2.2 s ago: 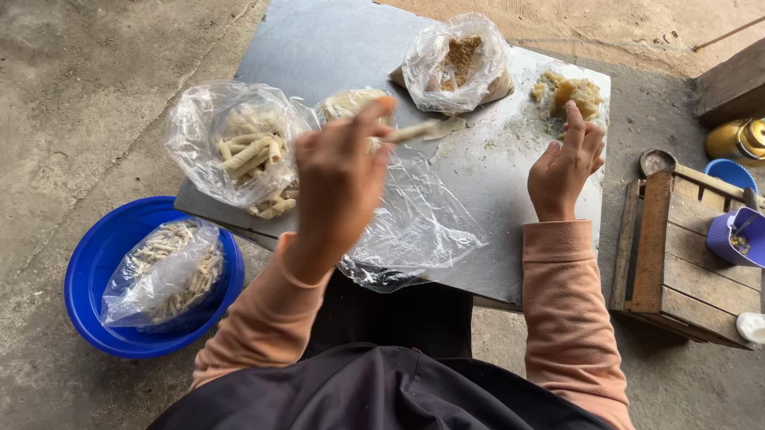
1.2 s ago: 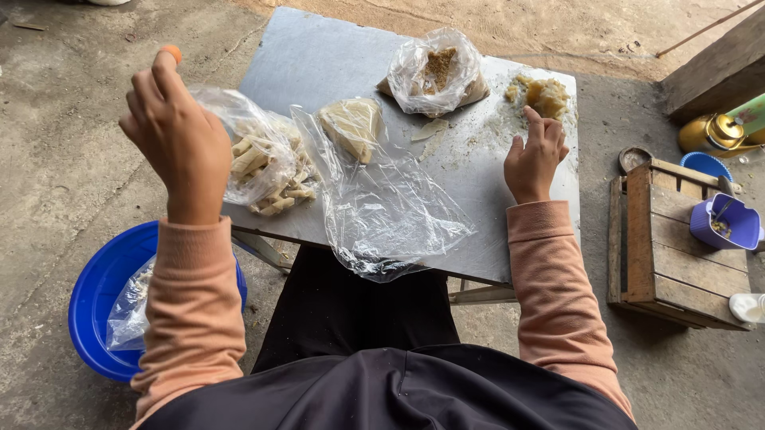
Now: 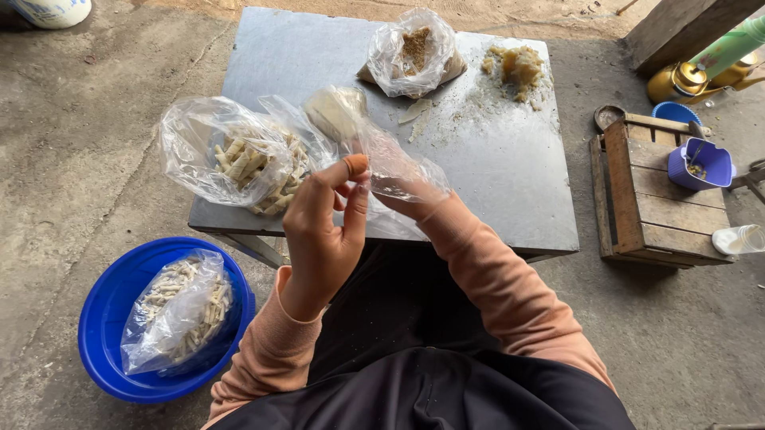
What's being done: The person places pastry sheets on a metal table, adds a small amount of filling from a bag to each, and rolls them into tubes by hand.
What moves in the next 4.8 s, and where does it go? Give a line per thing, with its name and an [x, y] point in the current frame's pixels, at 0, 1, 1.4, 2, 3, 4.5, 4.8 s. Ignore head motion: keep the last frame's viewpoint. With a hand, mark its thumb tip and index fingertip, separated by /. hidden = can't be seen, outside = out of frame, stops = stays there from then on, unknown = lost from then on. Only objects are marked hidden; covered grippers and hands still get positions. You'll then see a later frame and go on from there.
clear plastic bag of pastry sheets: [368, 155] [357, 145] [366, 185] [365, 181] [350, 183] stops
small stack of triangular pastry sheets: hidden hidden [396, 237] [509, 257] [448, 129] [425, 123] [429, 120]
left hand: [365, 182]/[359, 165] [344, 169]/[339, 150] [384, 293]/[398, 234] [416, 205]/[420, 164] [443, 128]/[449, 120] [422, 125]/[428, 116] [424, 121]/[429, 112]
right hand: [351, 173]/[341, 150] [344, 137]/[346, 119] [412, 230]/[399, 217] [541, 257]/[532, 246] [474, 136]/[486, 103] [456, 146]/[457, 141] [458, 145]/[457, 141]

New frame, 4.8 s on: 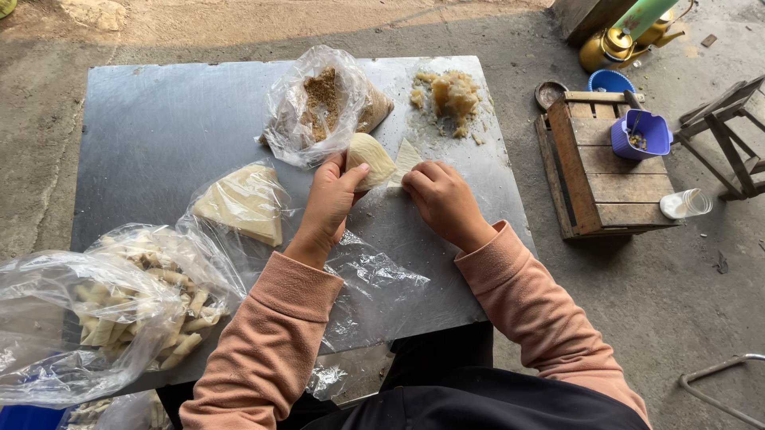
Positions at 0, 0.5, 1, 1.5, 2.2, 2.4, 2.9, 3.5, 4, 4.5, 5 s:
small stack of triangular pastry sheets: [369, 160] [386, 168] [398, 158] [396, 164] stops
left hand: [363, 165]/[367, 149] [370, 156]/[382, 152] [397, 180]/[392, 147] [395, 173]/[391, 147] [399, 176]/[390, 153] [398, 177]/[391, 153] [401, 177]/[396, 158] [398, 176]/[392, 156] [399, 176]/[393, 155] [398, 179]/[389, 152] [397, 178]/[388, 150]
right hand: [408, 188]/[406, 183] [399, 195]/[400, 166] [403, 182]/[407, 176] [412, 176]/[411, 171] [414, 181]/[407, 177] [414, 180]/[409, 176] [414, 181]/[413, 176] [416, 177]/[411, 175] stops

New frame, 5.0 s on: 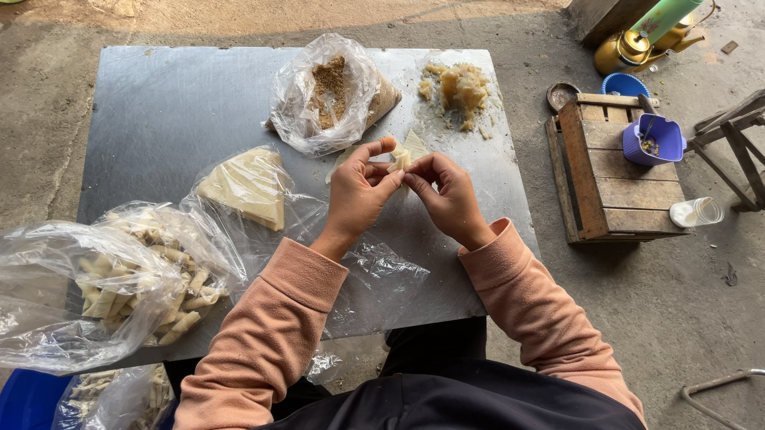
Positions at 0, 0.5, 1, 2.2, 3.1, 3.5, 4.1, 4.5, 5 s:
small stack of triangular pastry sheets: [400, 159] [398, 161] [387, 154] [408, 176] [358, 137] [372, 149] stops
triangular pastry sheet: hidden hidden [425, 157] [415, 186] [462, 159] [409, 172] [410, 165] stops
left hand: [400, 172]/[392, 143] [395, 166]/[386, 141] [381, 155]/[372, 131] [397, 171]/[401, 151] [327, 125]/[323, 105] [344, 130]/[339, 111] stops
right hand: [406, 180]/[410, 174] [415, 170]/[412, 168] [439, 155]/[436, 150] [420, 167]/[425, 154] [476, 140]/[476, 137] [413, 154]/[419, 143] [421, 149]/[425, 142] [420, 147]/[422, 141] [407, 196]/[413, 178]

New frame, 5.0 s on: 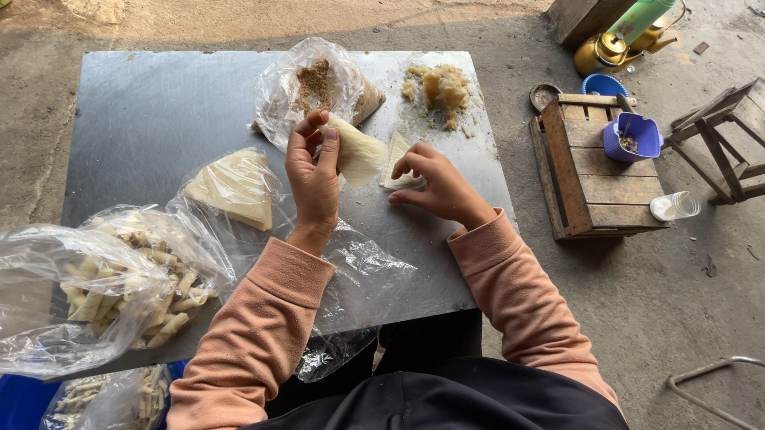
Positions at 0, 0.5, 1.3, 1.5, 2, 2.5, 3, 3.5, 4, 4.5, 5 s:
small stack of triangular pastry sheets: [357, 149] [357, 150] [375, 152] [368, 148] [365, 146] [364, 146] [376, 153] [384, 152] [357, 141] [363, 142] [387, 156]
triangular pastry sheet: hidden hidden [407, 151] [448, 132] [397, 161] [396, 160] [400, 178] [400, 178] hidden hidden hidden
triangular pastry sheet: hidden hidden hidden hidden hidden hidden hidden [398, 151] [396, 164] [398, 164] [404, 178]
left hand: [330, 131]/[327, 114] [331, 131]/[328, 116] [355, 145]/[349, 130] [352, 141]/[346, 127] [349, 139]/[341, 123] [347, 139]/[340, 122] [374, 156]/[366, 134] [382, 163]/[374, 140] [346, 144]/[335, 121] [353, 144]/[340, 122] [388, 168]/[375, 142]
right hand: [392, 194]/[398, 176] [389, 184]/[389, 180] [413, 153]/[412, 147] [452, 128]/[449, 131] [402, 177]/[403, 173] [401, 183]/[402, 176] [385, 181]/[396, 157] [402, 164]/[404, 156] [409, 181]/[407, 175] [404, 193]/[405, 187] [396, 186]/[408, 162]

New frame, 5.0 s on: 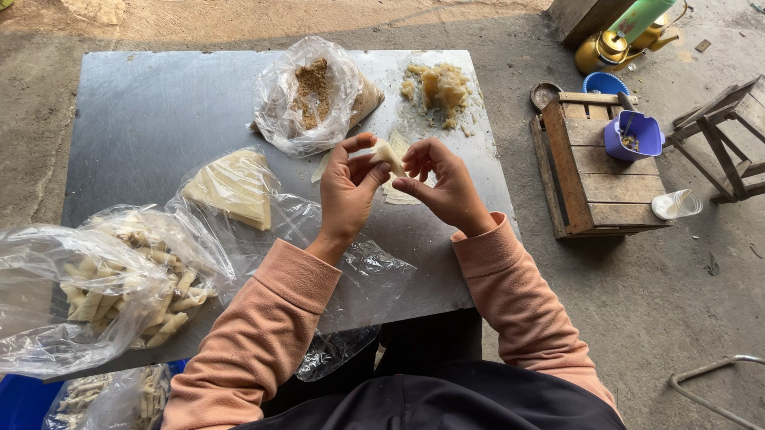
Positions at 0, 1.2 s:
left hand: [387, 167]/[374, 141] [360, 149]/[348, 128]
right hand: [395, 185]/[408, 161] [436, 141]/[435, 134]

